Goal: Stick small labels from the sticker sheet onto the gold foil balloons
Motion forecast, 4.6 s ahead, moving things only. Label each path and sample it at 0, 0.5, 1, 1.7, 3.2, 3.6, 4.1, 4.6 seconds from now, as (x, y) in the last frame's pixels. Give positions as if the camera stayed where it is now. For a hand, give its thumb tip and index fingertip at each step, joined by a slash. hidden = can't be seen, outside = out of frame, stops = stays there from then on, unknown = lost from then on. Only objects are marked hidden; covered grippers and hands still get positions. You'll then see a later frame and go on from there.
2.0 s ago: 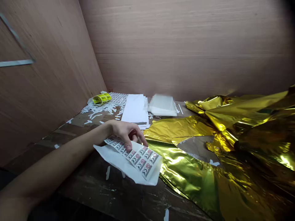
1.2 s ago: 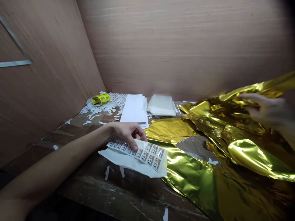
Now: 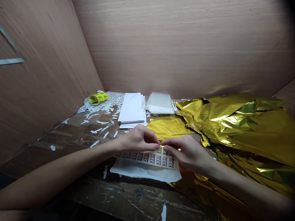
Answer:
white sticker sheet with CE labels: (147, 165) (146, 177) (146, 175) (145, 174) (144, 170) stops
left hand: (160, 149)/(160, 149) (147, 128)/(148, 129) (146, 130)/(149, 132) (146, 129)/(149, 132) (147, 127)/(146, 128) (149, 131)/(148, 132) stops
right hand: (165, 147)/(159, 149) (164, 155)/(157, 146) (164, 155)/(156, 147) (163, 157)/(155, 148) (164, 156)/(156, 142) (163, 157)/(155, 144) stops

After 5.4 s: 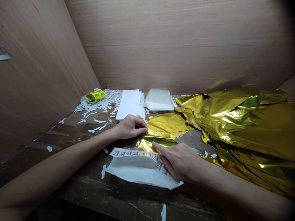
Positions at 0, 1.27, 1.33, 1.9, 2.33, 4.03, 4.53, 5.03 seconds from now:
white sticker sheet with CE labels: (142, 167) (142, 168) (142, 168) (137, 154) (127, 112) (133, 137) (146, 150) (145, 163)
gold foil balloon: (169, 130) (169, 130) (169, 130) (169, 130) (181, 151) hidden (238, 130) (238, 130)
left hand: (147, 131)/(147, 132) (150, 124)/(143, 126) (150, 125)/(144, 128) (141, 146)/(142, 141) (129, 107)/(129, 108) (138, 131)/(137, 130) (155, 142)/(151, 141) (164, 145)/(148, 151)
right hand: (161, 156)/(153, 145) (161, 158)/(153, 147) (161, 158)/(153, 147) (166, 141)/(163, 142) (165, 176)/(162, 166) unknown

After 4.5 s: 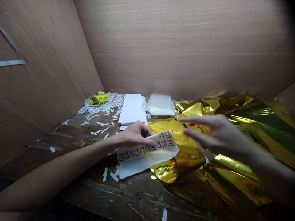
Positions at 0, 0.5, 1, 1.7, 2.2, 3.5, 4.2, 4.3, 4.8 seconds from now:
white sticker sheet with CE labels: (147, 153) (147, 167) (145, 170) (145, 174) (145, 175) (142, 179) (142, 175) stops
left hand: (157, 146)/(152, 145) (165, 149)/(150, 155) (164, 153)/(159, 155) (165, 153)/(160, 155) (164, 153)/(159, 154) (164, 155)/(160, 153) (161, 150)/(159, 148) (162, 150)/(159, 148) (160, 150)/(154, 150)
right hand: (186, 129)/(181, 120) (170, 144)/(166, 146) (167, 147)/(164, 148) (168, 144)/(170, 153) (168, 147)/(165, 150) (165, 149)/(167, 156) (164, 148)/(166, 155) (165, 148)/(164, 150) (167, 146)/(168, 155)

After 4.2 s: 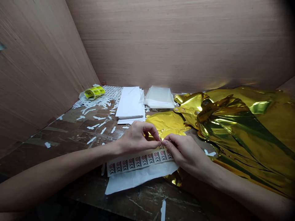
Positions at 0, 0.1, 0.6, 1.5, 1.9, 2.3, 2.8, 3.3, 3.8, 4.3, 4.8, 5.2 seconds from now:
white sticker sheet with CE labels: (141, 168) (140, 168) (139, 167) (140, 188) (140, 189) (139, 189) (140, 190) (140, 190) (138, 194) (147, 180) (122, 113) (126, 119)
gold foil balloon: (170, 125) (170, 125) (170, 125) (170, 125) (170, 125) (170, 125) (170, 125) (170, 125) (170, 125) (170, 125) (179, 143) (184, 145)
left hand: (160, 144)/(158, 142) (160, 143)/(158, 141) (159, 143)/(153, 144) (144, 123)/(136, 115) (147, 130)/(139, 121) (146, 130)/(140, 121) (145, 129)/(139, 123) (147, 133)/(144, 126) (150, 128)/(145, 126) (168, 134)/(165, 140) (128, 99)/(129, 99) (133, 105)/(134, 104)
right hand: (163, 142)/(165, 148) (164, 142)/(163, 144) (166, 140)/(167, 148) (161, 150)/(168, 157) (160, 151)/(167, 158) (159, 151)/(167, 158) (160, 152)/(167, 159) (159, 152)/(166, 159) (159, 153)/(166, 159) (169, 139)/(172, 143) (157, 177)/(158, 167) (181, 176)/(174, 172)

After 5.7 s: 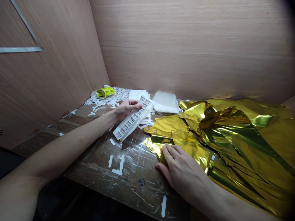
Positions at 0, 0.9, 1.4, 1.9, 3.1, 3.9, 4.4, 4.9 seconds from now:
white sticker sheet with CE labels: (134, 118) (126, 142) (126, 148) (126, 147) outside (219, 136) (229, 109) (169, 129)
gold foil balloon: (187, 146) hidden hidden (244, 139) (255, 146) outside outside (273, 152)
left hand: (143, 107)/(143, 107) (138, 139)/(153, 133) (138, 146)/(155, 138) (138, 146)/(155, 138) outside/(245, 166) (247, 115)/(243, 121) (267, 87)/(287, 78) (187, 116)/(184, 116)

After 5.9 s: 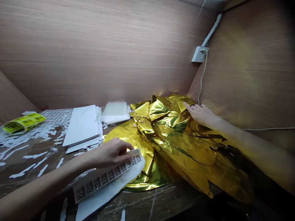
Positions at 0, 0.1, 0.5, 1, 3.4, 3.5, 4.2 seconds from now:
gold foil balloon: (189, 138) (189, 138) (187, 137) (181, 145) hidden (181, 132) (168, 132)
left hand: (132, 157)/(134, 155) (133, 159)/(133, 157) (134, 159)/(130, 159) (132, 159)/(129, 157) (130, 160)/(130, 157) (130, 159)/(129, 157) (126, 148)/(127, 148)
right hand: (193, 116)/(186, 103) (193, 114)/(188, 103) (172, 182)/(162, 161) (183, 132)/(181, 122) unknown

